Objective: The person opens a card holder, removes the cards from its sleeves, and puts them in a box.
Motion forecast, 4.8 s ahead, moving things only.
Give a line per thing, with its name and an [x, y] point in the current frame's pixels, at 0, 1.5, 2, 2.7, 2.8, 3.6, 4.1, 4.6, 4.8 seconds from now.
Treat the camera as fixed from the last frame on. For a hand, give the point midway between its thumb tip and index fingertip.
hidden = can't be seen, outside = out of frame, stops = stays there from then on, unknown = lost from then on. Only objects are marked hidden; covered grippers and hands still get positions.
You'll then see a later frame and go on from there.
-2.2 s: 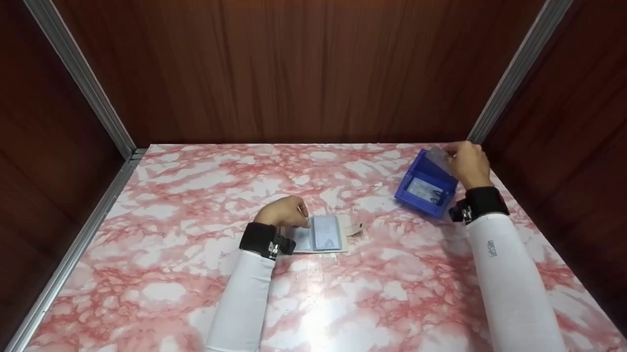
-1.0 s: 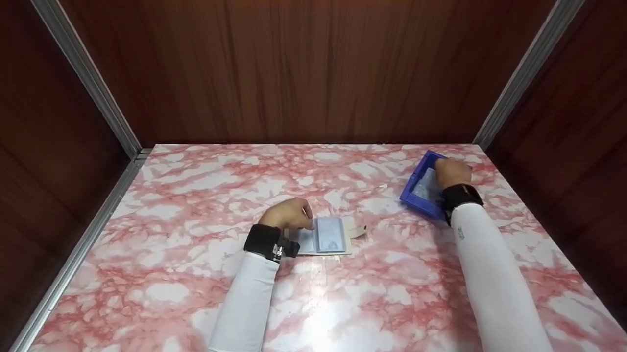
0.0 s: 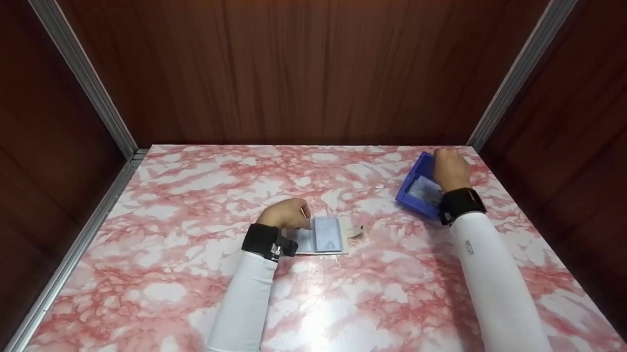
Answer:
left hand: [314, 220] [313, 228] [311, 227] [309, 228] [309, 228] [310, 226] [304, 225] [298, 222] [295, 221]
right hand: [443, 158] [334, 229] [336, 236] [333, 233] [333, 235] [330, 233] [336, 215] [328, 215] [321, 218]

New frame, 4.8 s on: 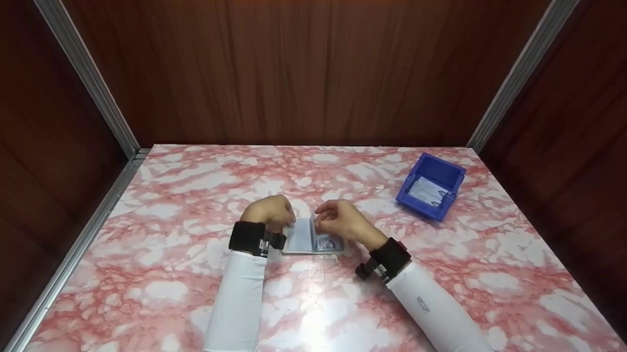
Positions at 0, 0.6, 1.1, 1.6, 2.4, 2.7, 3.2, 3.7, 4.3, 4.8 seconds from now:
cream card holder with clear sleeves: [313, 237] [300, 237] [301, 238] [314, 236] [316, 240] stops
left hand: [296, 220] [286, 219] [296, 217] [308, 212] [322, 224] [319, 227] stops
right hand: [322, 218] [310, 244] [309, 246] [335, 217] [336, 233] [337, 234] [336, 233] [331, 233] stops

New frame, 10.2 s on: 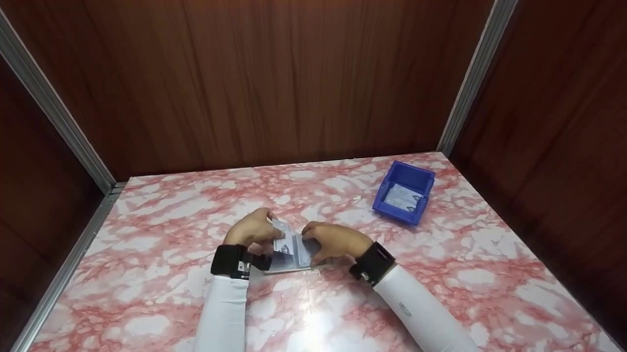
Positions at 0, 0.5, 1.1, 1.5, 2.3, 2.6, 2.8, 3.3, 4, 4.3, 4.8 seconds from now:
pale blue-gray printed card: [283, 238] [282, 232] [286, 221] [289, 219] [308, 208] [309, 208] [316, 208] [368, 172] [411, 166] [404, 186] [393, 196]
left hand: [284, 228] [284, 221] [290, 212] [294, 209] [313, 202] [312, 204] [304, 215] [287, 245] stops
right hand: [312, 252] [312, 251] [313, 250] [316, 230] [318, 205] [318, 205] [325, 202] [377, 168] [420, 158] [415, 178] [410, 197]

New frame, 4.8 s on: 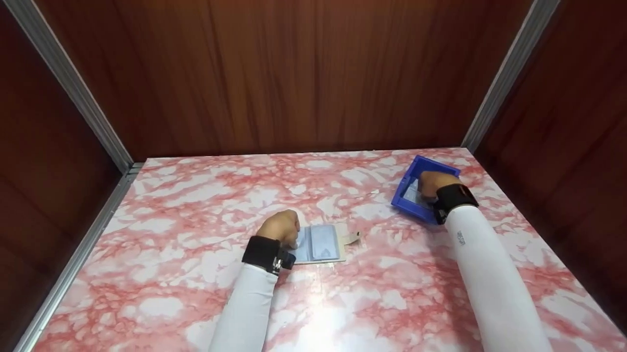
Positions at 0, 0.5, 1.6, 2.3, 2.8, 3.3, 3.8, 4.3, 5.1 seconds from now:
cream card holder with clear sleeves: [313, 244] [313, 244] [313, 244] [312, 245] [311, 245] [309, 245] [305, 246] [295, 248] [309, 245]
left hand: [300, 237] [299, 238] [300, 238] [299, 238] [299, 237] [299, 237] [287, 225] [279, 222] [292, 225]
right hand: [432, 194] [429, 193] [377, 187] [332, 244] [329, 244] [330, 227] [310, 230] [293, 237] [324, 221]

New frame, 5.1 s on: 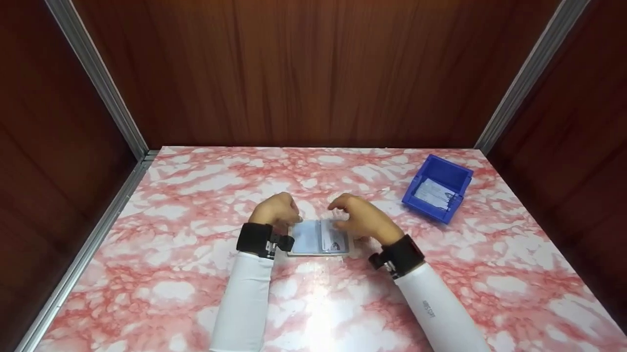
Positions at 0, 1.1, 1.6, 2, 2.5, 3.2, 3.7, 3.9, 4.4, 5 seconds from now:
left hand: [304, 217] [325, 229] [325, 229] [323, 228] [323, 228] [320, 227] [319, 229] [318, 229] [324, 226] [326, 229]
right hand: [335, 215] [341, 233] [338, 234] [332, 234] [334, 234] stops

